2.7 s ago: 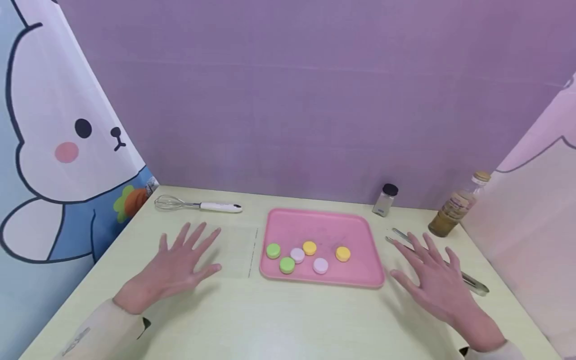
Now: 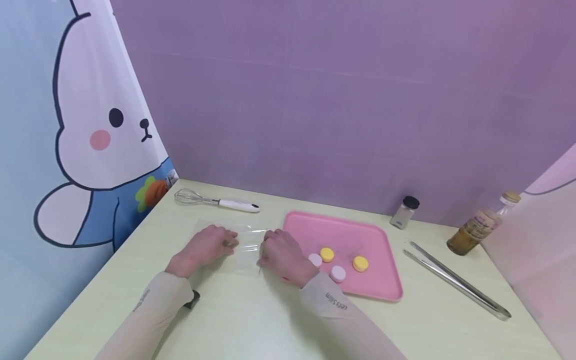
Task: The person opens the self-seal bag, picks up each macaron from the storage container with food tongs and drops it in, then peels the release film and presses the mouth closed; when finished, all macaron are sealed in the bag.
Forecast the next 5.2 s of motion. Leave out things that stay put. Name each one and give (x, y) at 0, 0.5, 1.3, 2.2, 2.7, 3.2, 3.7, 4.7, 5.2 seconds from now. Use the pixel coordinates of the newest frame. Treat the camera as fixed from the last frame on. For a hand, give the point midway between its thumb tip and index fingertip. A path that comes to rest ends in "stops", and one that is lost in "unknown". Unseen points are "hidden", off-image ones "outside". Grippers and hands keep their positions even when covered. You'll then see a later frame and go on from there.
left hand: (233, 247) (231, 246) (227, 233) stops
right hand: (260, 262) (258, 262) (259, 261) (259, 259) (268, 246) (304, 244) (359, 269) (494, 317) (521, 324)

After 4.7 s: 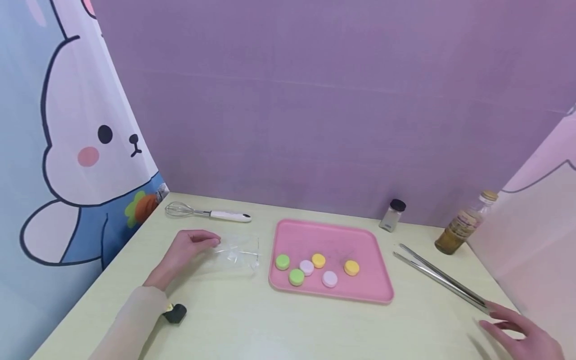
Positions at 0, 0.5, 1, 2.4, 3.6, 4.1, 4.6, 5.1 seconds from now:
metal food tongs: (445, 279) (445, 279) (445, 279) (439, 276) (440, 276) (421, 285) (408, 294) (395, 289)
right hand: (481, 312) (507, 318) unknown

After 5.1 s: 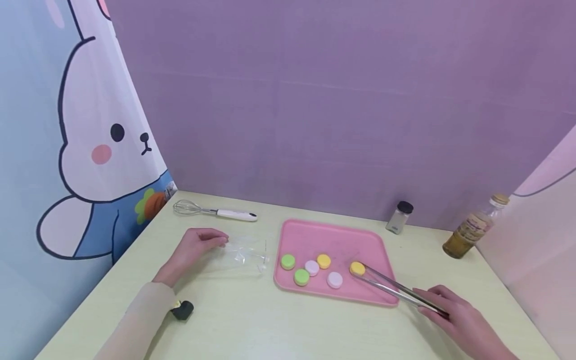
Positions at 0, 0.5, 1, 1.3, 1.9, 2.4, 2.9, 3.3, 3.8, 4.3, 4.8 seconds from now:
metal food tongs: (401, 291) (400, 291) (400, 291) (400, 289) (368, 284) (327, 275) (300, 268) (277, 266) (256, 263) (245, 260) (241, 261)
yellow macaron: (357, 269) (357, 269) (358, 269) (357, 268) (326, 263) (285, 261) (263, 259) (243, 260) (223, 259) (212, 256) (207, 258)
right hand: (415, 303) (411, 302) (413, 305) (415, 304) (384, 295) (341, 285) (314, 276) (292, 273) (273, 267) (259, 265) (253, 267)

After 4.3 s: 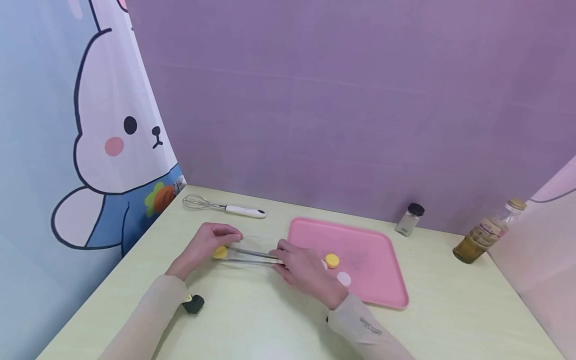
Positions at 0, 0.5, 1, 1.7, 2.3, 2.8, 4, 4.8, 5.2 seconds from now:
metal food tongs: (254, 257) (249, 258) (254, 259) (293, 263) (346, 279) (386, 298) (388, 304) (372, 295) (341, 284)
lilac macaron: (344, 279) (344, 279) (344, 279) (344, 279) (344, 279) (344, 279) (343, 280) (328, 271) (299, 264)
right hand: (268, 263) (261, 264) (268, 266) (308, 270) (360, 290) (401, 309) (404, 318) (389, 306) (358, 294)

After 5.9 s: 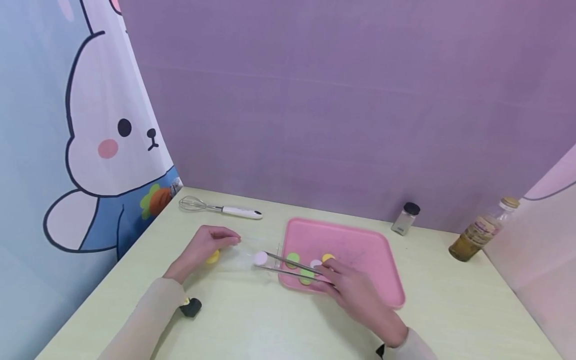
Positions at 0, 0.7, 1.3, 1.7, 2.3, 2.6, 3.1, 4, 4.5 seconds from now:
metal food tongs: (299, 271) (270, 268) (255, 268) (251, 267) (252, 268) (254, 269) (276, 270) (336, 281) (374, 294)
lilac macaron: (260, 258) (234, 261) (220, 265) stops
right hand: (313, 278) (283, 277) (274, 274) (269, 273) (269, 273) (272, 273) (289, 277) (351, 291) (389, 306)

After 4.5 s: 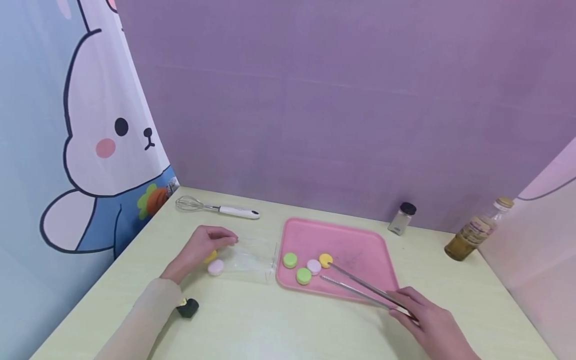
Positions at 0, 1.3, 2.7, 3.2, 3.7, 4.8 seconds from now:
metal food tongs: (371, 293) (372, 286) (365, 280) (353, 278) (322, 275) (269, 260)
yellow macaron: (326, 260) (326, 260) (327, 261) (312, 259) (280, 261) (234, 251)
right hand: (386, 305) (385, 298) (379, 294) (368, 289) (336, 284) (280, 268)

